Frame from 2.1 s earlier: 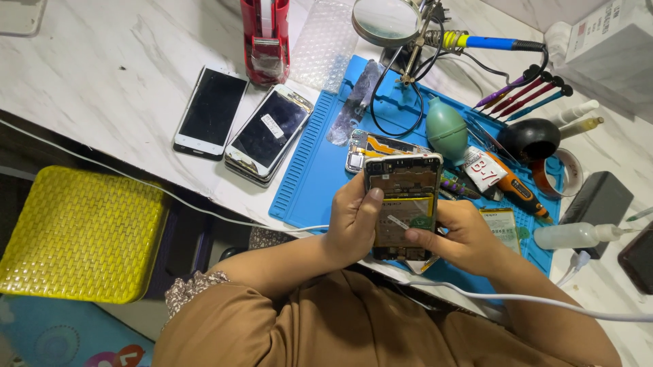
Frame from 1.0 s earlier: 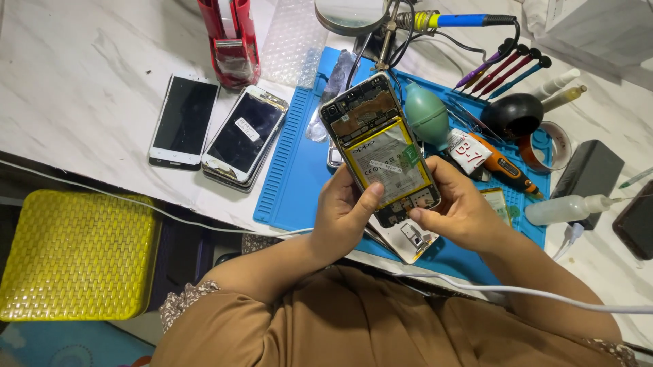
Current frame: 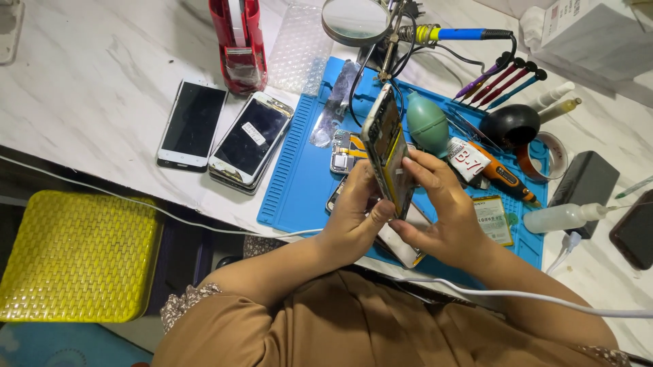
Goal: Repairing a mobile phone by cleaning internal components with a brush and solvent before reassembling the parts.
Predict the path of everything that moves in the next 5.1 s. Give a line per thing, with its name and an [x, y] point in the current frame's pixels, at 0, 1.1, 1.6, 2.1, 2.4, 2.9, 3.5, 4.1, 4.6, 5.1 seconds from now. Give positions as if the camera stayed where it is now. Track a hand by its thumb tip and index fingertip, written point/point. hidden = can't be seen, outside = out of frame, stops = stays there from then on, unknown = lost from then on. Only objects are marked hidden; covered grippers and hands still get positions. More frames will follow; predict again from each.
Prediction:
white Oppo phone with open back: [389, 153] [426, 175] [427, 176] [430, 177] [431, 178] [432, 178] [431, 177] [424, 185] [431, 194] [430, 194]
left hand: [389, 202]/[391, 156] [425, 237]/[413, 160] [422, 234]/[415, 161] [422, 232]/[420, 163] [424, 233]/[423, 166] [424, 232]/[425, 167] [425, 233]/[425, 166] [422, 236]/[400, 151] [426, 247]/[415, 158] [422, 243]/[409, 158]
right hand: [390, 220]/[406, 159] [449, 207]/[446, 201] [449, 205]/[449, 204] [448, 207]/[451, 209] [450, 208]/[453, 211] [450, 208]/[455, 212] [451, 207]/[455, 212] [446, 216]/[454, 161] [445, 225]/[461, 155] [445, 227]/[462, 160]

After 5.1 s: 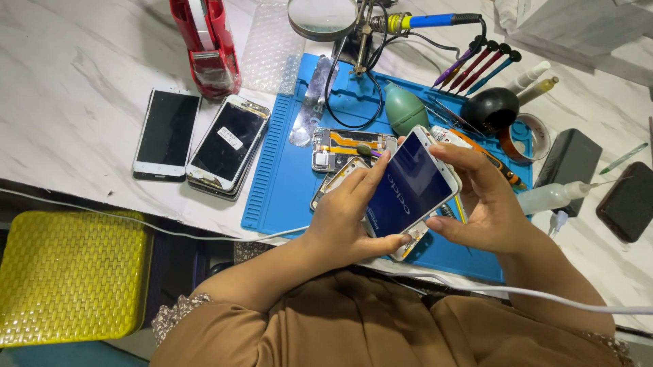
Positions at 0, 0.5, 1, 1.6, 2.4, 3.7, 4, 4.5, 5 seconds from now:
white Oppo phone with open back: [409, 187] [413, 186] [420, 189] [338, 171] [369, 174] [408, 205] stops
left hand: [404, 237]/[385, 152] [407, 235]/[385, 152] [412, 233]/[387, 152] [368, 227]/[338, 152] [368, 193]/[359, 180] [398, 208]/[392, 146] [399, 210]/[393, 147] [404, 213]/[397, 149] [404, 213]/[395, 149]
right hand: [428, 219]/[438, 150] [420, 221]/[440, 136] [430, 228]/[449, 143] [601, 123]/[614, 96] [391, 214]/[378, 204] [430, 211]/[434, 213] stops

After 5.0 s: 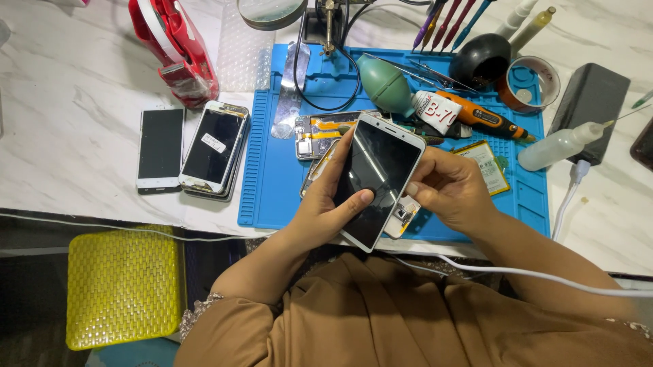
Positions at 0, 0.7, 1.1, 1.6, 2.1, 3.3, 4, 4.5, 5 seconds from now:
white Oppo phone with open back: [377, 181] [375, 182] [374, 182] [373, 179] [364, 165] [366, 161] [366, 162] [336, 184] [357, 200]
yellow-edged battery with white sticker: hidden hidden hidden hidden hidden hidden hidden [340, 192] [361, 207]
left hand: [370, 191]/[351, 126] [368, 190]/[349, 125] [368, 189]/[349, 125] [366, 188]/[344, 123] [337, 178]/[325, 121] [331, 185]/[327, 121] [343, 185]/[326, 121] [317, 172]/[367, 156] [354, 197]/[385, 173]
right hand: [397, 185]/[404, 187] [398, 183]/[407, 185] [397, 183]/[406, 186] [401, 180]/[408, 181] [386, 168]/[379, 151] [391, 164]/[381, 145] [389, 166]/[381, 146] [372, 207]/[362, 174] [378, 192]/[371, 178]

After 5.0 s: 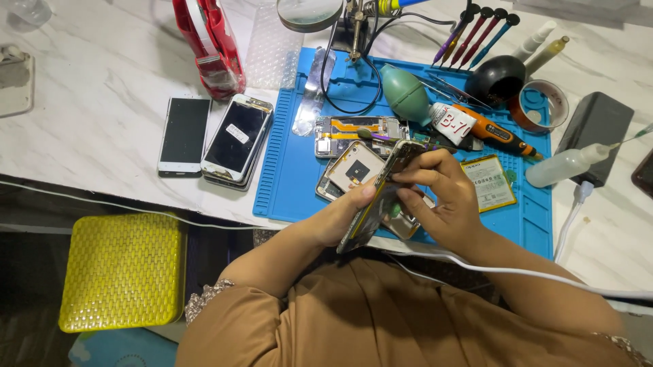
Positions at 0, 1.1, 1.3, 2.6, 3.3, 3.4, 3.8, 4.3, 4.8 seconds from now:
white Oppo phone with open back: [377, 196] [371, 190] [366, 190] [314, 167] [335, 157] [335, 156] [338, 157] [340, 160] [345, 165]
yellow-edged battery with white sticker: [379, 205] hidden hidden [401, 170] [452, 127] [452, 130] [454, 137] stops
yellow-edged battery with green tab: [488, 183] [488, 183] [488, 183] [488, 183] [488, 183] [488, 183] [484, 179] [502, 182] [434, 183]
left hand: [375, 193]/[404, 174] [371, 195]/[406, 151] [360, 192]/[398, 157] [284, 161]/[348, 129] [314, 150]/[345, 115] [313, 147]/[344, 113] [317, 151]/[343, 116] [318, 155]/[351, 122] [324, 162]/[354, 129]
right hand: [401, 188]/[396, 175] [374, 179]/[383, 180] [367, 186]/[377, 188] [438, 154]/[443, 178] [479, 97]/[485, 104] [484, 121]/[495, 119] [468, 185]/[506, 155] [507, 178]/[526, 152] [429, 189]/[451, 174]

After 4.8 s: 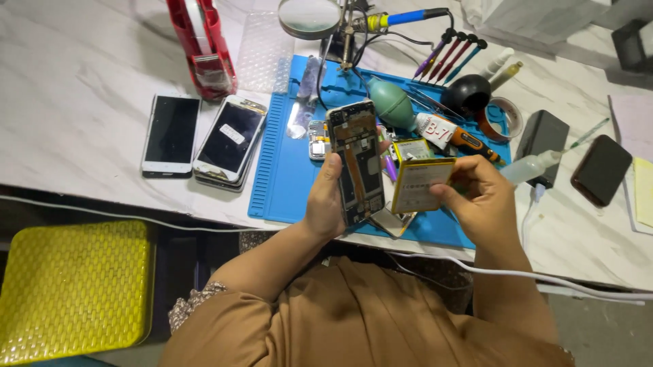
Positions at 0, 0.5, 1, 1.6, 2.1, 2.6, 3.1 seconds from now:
white Oppo phone with open back: [356, 163] [363, 164] [368, 167] [377, 163] [378, 165] [388, 176] [389, 174]
yellow-edged battery with green tab: [422, 185] [367, 180] [369, 179] [369, 181] [374, 187] [379, 192] [381, 188]
left hand: [337, 160]/[364, 130] [345, 165]/[370, 133] [372, 178]/[374, 143] [376, 192]/[388, 167] [373, 191]/[387, 171] [376, 192]/[388, 172] [380, 190]/[387, 168]
right hand: [428, 187]/[447, 174] [373, 176]/[386, 160] [377, 174]/[396, 152] [375, 169]/[378, 167] [368, 169]/[387, 166] [379, 170]/[420, 138] [375, 166]/[422, 132]

